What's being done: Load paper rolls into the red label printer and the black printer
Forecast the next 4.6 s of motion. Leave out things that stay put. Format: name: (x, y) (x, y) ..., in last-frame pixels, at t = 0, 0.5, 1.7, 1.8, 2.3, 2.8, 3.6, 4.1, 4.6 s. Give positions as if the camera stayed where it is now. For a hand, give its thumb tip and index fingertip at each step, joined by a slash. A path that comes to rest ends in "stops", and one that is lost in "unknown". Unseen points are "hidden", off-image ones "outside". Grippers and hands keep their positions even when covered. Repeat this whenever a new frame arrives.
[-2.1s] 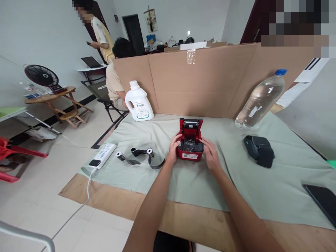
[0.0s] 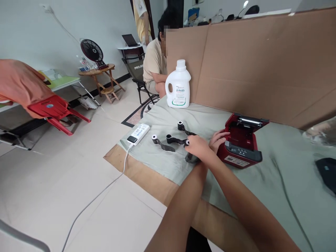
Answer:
black paper roll with white end: (188, 144) (248, 135) (244, 151) (244, 151) hidden hidden hidden hidden hidden
left hand: (225, 138)/(231, 133) (225, 139)/(230, 134) (234, 151)/(234, 142) (236, 156)/(239, 146) (230, 160)/(242, 159) (232, 162)/(241, 157) (235, 162)/(232, 137) (236, 162)/(232, 136) (179, 126)/(184, 120)
right hand: (186, 147)/(187, 144) (252, 138)/(248, 137) (268, 127)/(263, 129) (281, 122)/(277, 119) (263, 136)/(262, 131) (255, 145)/(256, 137) (256, 145)/(256, 137) (256, 146)/(254, 138) (262, 147)/(255, 140)

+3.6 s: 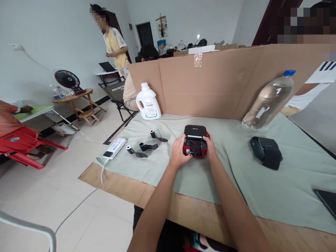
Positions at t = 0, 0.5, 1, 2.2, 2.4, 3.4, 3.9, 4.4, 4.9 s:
red and black label printer: (195, 141) (195, 141) (194, 141) (194, 141) (194, 141) (151, 124) stops
small black printer: (266, 152) (266, 152) (266, 152) (266, 152) (266, 152) (266, 152) (266, 152) (263, 148) (201, 141)
black paper roll with white end: (153, 134) (153, 134) (152, 134) (150, 157) stops
left hand: (192, 152)/(185, 134) (193, 152)/(185, 133) (148, 134)/(154, 128) (176, 143)/(176, 142) (184, 141)/(187, 141) (141, 122)/(142, 127) (138, 122)/(141, 123) (208, 164)/(209, 154) (186, 150)/(186, 141)

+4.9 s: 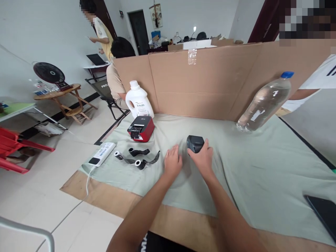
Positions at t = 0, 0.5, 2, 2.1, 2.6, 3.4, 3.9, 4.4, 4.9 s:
small black printer: (195, 145) (189, 152) (190, 157) (190, 156) (191, 154) (190, 148) (194, 149) (187, 153) (187, 153)
black paper roll with white end: (140, 165) (140, 165) (140, 165) (140, 165) (140, 165) (140, 165) (140, 164) (166, 143) (183, 151)
black paper roll with white end: hidden hidden hidden hidden (192, 148) (156, 136) (156, 139) stops
left hand: (179, 155)/(179, 145) (177, 155)/(184, 145) (178, 156)/(183, 149) (178, 156)/(183, 149) (178, 157)/(183, 148) (178, 155)/(183, 154) (180, 155)/(185, 149) (178, 151)/(177, 145) (178, 155)/(182, 143)
right hand: (189, 149)/(208, 140) (182, 155)/(200, 147) (200, 154)/(199, 149) (199, 151)/(197, 146) (193, 150)/(192, 147) (155, 136)/(155, 135) (138, 168)/(138, 165) (168, 140)/(166, 141) (185, 150)/(185, 150)

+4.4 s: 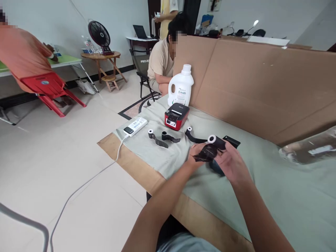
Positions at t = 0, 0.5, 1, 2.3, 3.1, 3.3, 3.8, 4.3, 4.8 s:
small black printer: (222, 160) (222, 160) (224, 160) (225, 157) (222, 162) (221, 161) (230, 163) (310, 191) (317, 194)
black paper roll with white end: (216, 142) (223, 157) (225, 157) hidden hidden hidden hidden hidden hidden
left hand: (213, 153)/(212, 147) (215, 158)/(225, 147) (220, 161)/(222, 150) (220, 169)/(226, 169) (214, 169)/(220, 172) (214, 169)/(219, 171) (227, 191)/(229, 188) (223, 189)/(228, 178) (202, 137)/(204, 138)
right hand: (225, 141)/(217, 140) (232, 158)/(228, 157) (229, 158)/(228, 154) (226, 152)/(234, 142) (226, 158)/(228, 152) (226, 158)/(228, 153) (224, 162)/(235, 152) (304, 184)/(320, 180) (228, 157)/(225, 148)

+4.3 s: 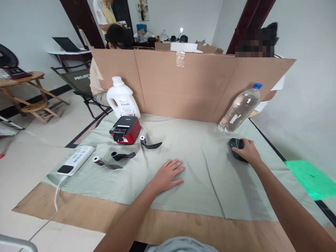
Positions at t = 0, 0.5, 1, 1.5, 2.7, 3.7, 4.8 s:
red and black label printer: (125, 130) (125, 130) (127, 130) (149, 118) (192, 146) (188, 152) (187, 151)
left hand: (183, 181)/(186, 169) (145, 145)/(149, 144) (114, 127)/(117, 129) (131, 120)/(137, 125) (181, 153)/(185, 149) (181, 164)/(180, 153) (180, 165)/(179, 154)
right hand: (234, 147)/(241, 139) (176, 152)/(174, 145) (124, 141)/(131, 129) (140, 135)/(151, 111) (202, 159)/(200, 144) (187, 166)/(195, 152) (198, 159)/(199, 137)

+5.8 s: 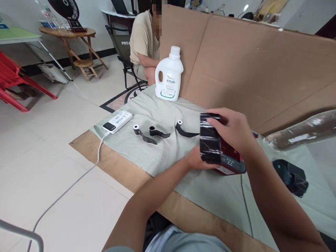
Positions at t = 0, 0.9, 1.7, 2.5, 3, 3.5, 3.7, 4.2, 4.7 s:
red and black label printer: (231, 155) (228, 145) (233, 153) (232, 152) (233, 152) (230, 153) (231, 154) (231, 153) (226, 154)
black paper roll with white end: (211, 122) (163, 121) stops
black paper roll with white end: (179, 125) (177, 126) (249, 145) (229, 148) (233, 150) hidden hidden hidden hidden
left hand: (220, 166)/(221, 153) (220, 166)/(221, 154) (221, 166)/(224, 152) (218, 164)/(228, 164) (220, 166)/(231, 169) (215, 169)/(227, 171) (218, 164)/(228, 156) (226, 169)/(226, 147) (164, 120)/(168, 113)
right hand: (208, 118)/(204, 114) (173, 123)/(175, 121) (256, 143)/(252, 142) (225, 148)/(224, 147) (254, 138)/(250, 135) (239, 157)/(245, 146) (243, 158)/(244, 148) (241, 157)/(243, 146) (245, 158)/(241, 149)

